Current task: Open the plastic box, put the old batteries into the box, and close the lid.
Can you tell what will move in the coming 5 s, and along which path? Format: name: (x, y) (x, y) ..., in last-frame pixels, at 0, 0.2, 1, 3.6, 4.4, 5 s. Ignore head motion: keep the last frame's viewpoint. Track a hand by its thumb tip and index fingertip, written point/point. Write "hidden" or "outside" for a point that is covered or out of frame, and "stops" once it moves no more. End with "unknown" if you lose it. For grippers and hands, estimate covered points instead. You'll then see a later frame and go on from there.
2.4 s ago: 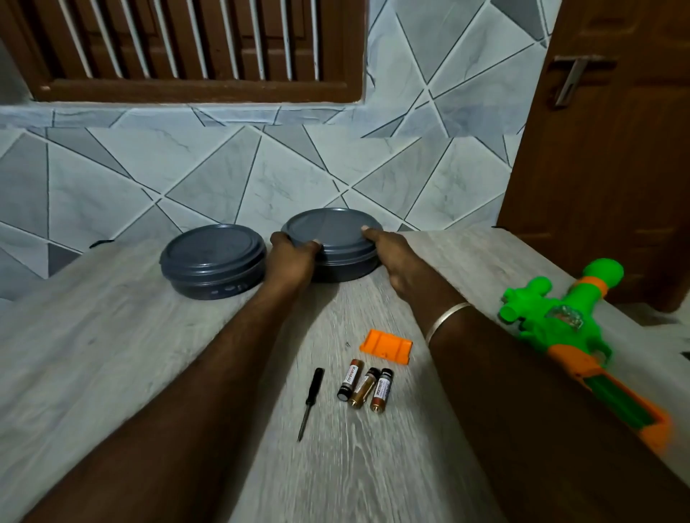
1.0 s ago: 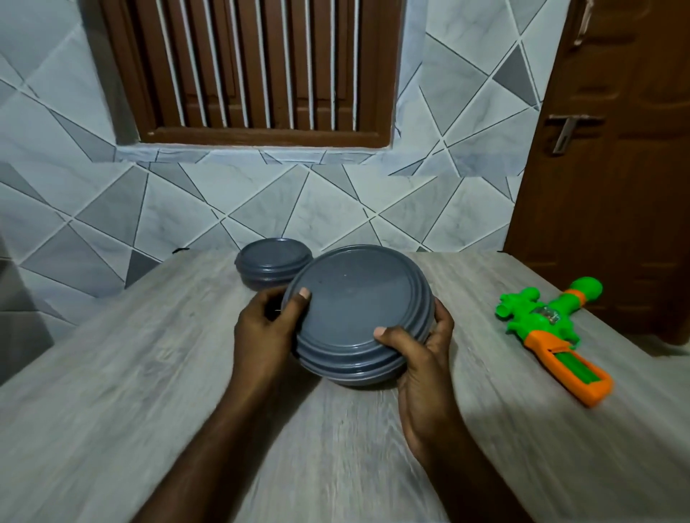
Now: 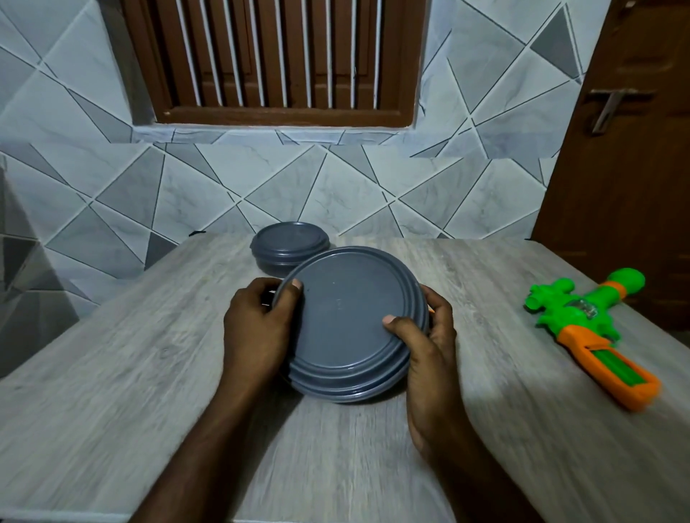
large grey lid: (349, 315) (354, 317) (356, 322) (333, 278) (308, 307) (309, 316)
large clear plastic box: (349, 393) (352, 395) (351, 407) (504, 390) (508, 395) (526, 404)
left hand: (291, 275)/(290, 279) (297, 276)/(297, 282) (303, 252)/(289, 291) (351, 284)/(331, 284) (351, 342)/(354, 330) (441, 334)/(437, 323)
right hand: (385, 321)/(407, 286) (387, 318)/(410, 288) (385, 330)/(423, 277) (594, 369)/(576, 365) (601, 376)/(601, 355) (623, 410)/(632, 366)

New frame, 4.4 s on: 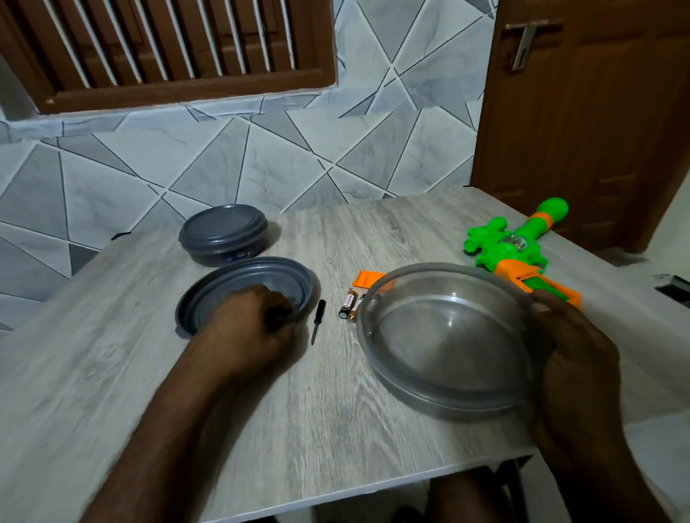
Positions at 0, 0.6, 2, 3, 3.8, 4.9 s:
large grey lid: (244, 291) (246, 301) (246, 301) (246, 301) (239, 291) (446, 297)
large clear plastic box: (451, 338) (467, 343) (465, 345) (473, 360) (438, 348) (431, 400)
black and gold batteries: (349, 305) hidden hidden (474, 348) (449, 357) hidden
left hand: (293, 318)/(296, 306) (383, 293)/(380, 283) (358, 294)/(366, 287) (472, 352)/(486, 333) (303, 313)/(299, 305) (365, 258)/(389, 254)
right hand: (527, 303)/(528, 282) (549, 329)/(553, 288) (551, 329)/(550, 287) (547, 330)/(544, 290) (521, 326)/(521, 284) (566, 291)/(520, 285)

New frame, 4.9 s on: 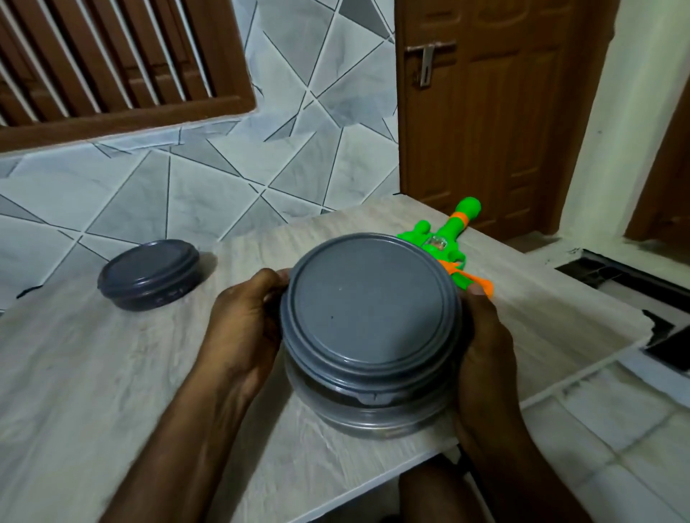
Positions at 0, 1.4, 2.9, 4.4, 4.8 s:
large grey lid: (370, 307) (366, 343) (346, 261) (332, 242) (298, 211)
large clear plastic box: (370, 410) (370, 429) (353, 336) (339, 316) (304, 261)
left hand: (289, 281)/(311, 274) (316, 315)/(324, 305) (316, 259)/(306, 243) (272, 236)/(283, 234) (252, 225)/(244, 216)
right hand: (469, 285)/(434, 285) (433, 309)/(424, 284) (374, 246)/(402, 229) (382, 222)/(384, 209) (334, 192)/(352, 194)

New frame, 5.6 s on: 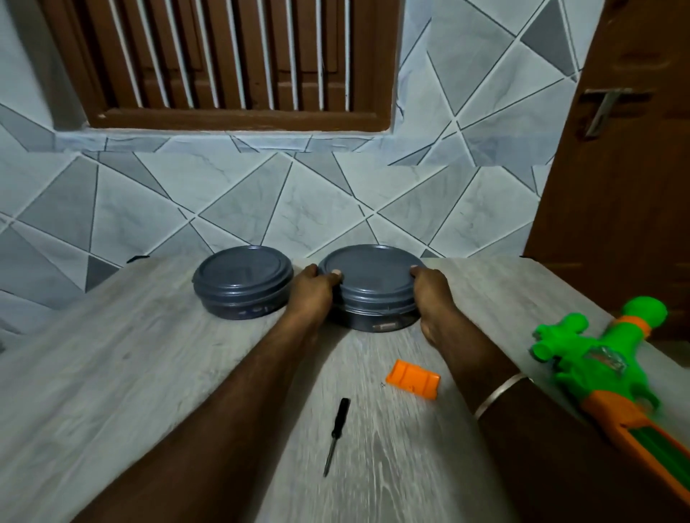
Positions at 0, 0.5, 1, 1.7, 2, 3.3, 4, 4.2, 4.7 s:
small grey lid: (243, 272) (243, 272) (243, 272) (233, 269) (224, 260) outside outside outside outside
small clear plastic box: (246, 305) (246, 305) (246, 305) (240, 308) (232, 308) outside outside outside outside
left hand: (339, 272)/(337, 277) (341, 268)/(334, 272) (234, 238)/(228, 231) (205, 275)/(209, 287) (194, 265)/(199, 271) (425, 412)/(403, 435) (446, 394)/(391, 438) (447, 395)/(387, 435) (435, 388)/(381, 417)
right hand: (413, 268)/(412, 274) (413, 266)/(414, 274) (300, 231)/(307, 223) (259, 274)/(276, 274) (255, 270)/(276, 265) (567, 499)/(549, 462) (572, 508)/(510, 462) (570, 507)/(509, 462) (531, 469)/(502, 471)

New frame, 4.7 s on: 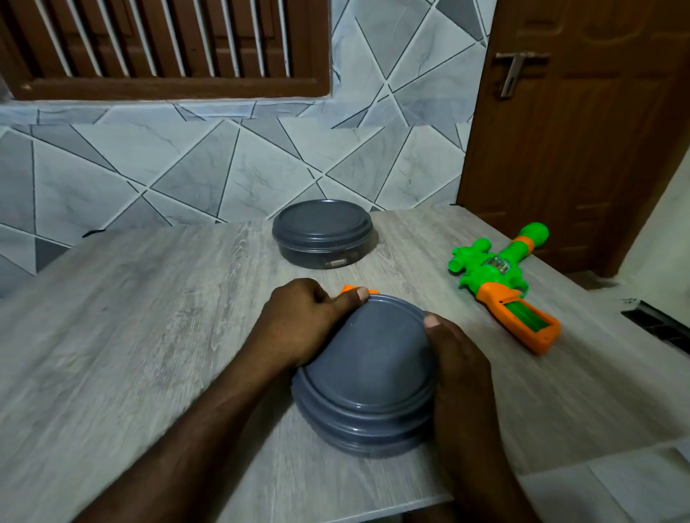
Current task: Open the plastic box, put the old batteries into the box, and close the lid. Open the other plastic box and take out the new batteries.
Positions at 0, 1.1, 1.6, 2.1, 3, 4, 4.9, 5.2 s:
small grey lid: (370, 361) (372, 327) (306, 258) (246, 239) (224, 288) (224, 298) stops
small clear plastic box: (369, 441) (379, 420) (382, 367) (386, 370) (385, 371) (391, 380) stops
left hand: (365, 281)/(330, 313) (342, 251)/(321, 291) (245, 214)/(255, 256) (255, 241)/(232, 236) (255, 312)/(255, 311) (352, 405)/(397, 384) (348, 400)/(385, 382) (353, 402)/(391, 386)
right hand: (425, 317)/(407, 321) (454, 297)/(408, 304) (436, 334)/(424, 312) (432, 331)/(427, 310) (433, 333)/(425, 307) (432, 336)/(422, 311) stops

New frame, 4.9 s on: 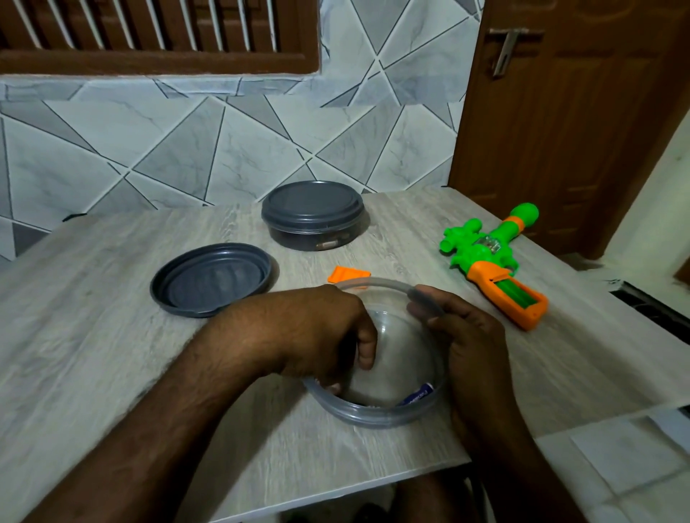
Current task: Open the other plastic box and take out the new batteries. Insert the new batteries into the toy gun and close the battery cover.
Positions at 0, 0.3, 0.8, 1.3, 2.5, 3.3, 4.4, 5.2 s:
small clear plastic box: (383, 358) (384, 358) (384, 357) (381, 358) (371, 357) (373, 357) (374, 369) (398, 356)
blue batteries: (416, 395) (416, 395) (347, 389) (394, 386) (410, 382) (401, 370) (397, 341) (457, 241)
left hand: (340, 377)/(378, 359) (346, 379)/(383, 363) (344, 366)/(386, 356) (385, 375)/(403, 364) (426, 375)/(438, 360) (410, 361)/(428, 353) (409, 340)/(413, 325) (454, 236)/(451, 229)
right hand: (422, 315)/(412, 289) (423, 315)/(412, 289) (424, 315)/(413, 289) (431, 318)/(419, 285) (425, 320)/(410, 290) (426, 318)/(413, 291) (429, 317)/(413, 290) (550, 267)/(538, 241)

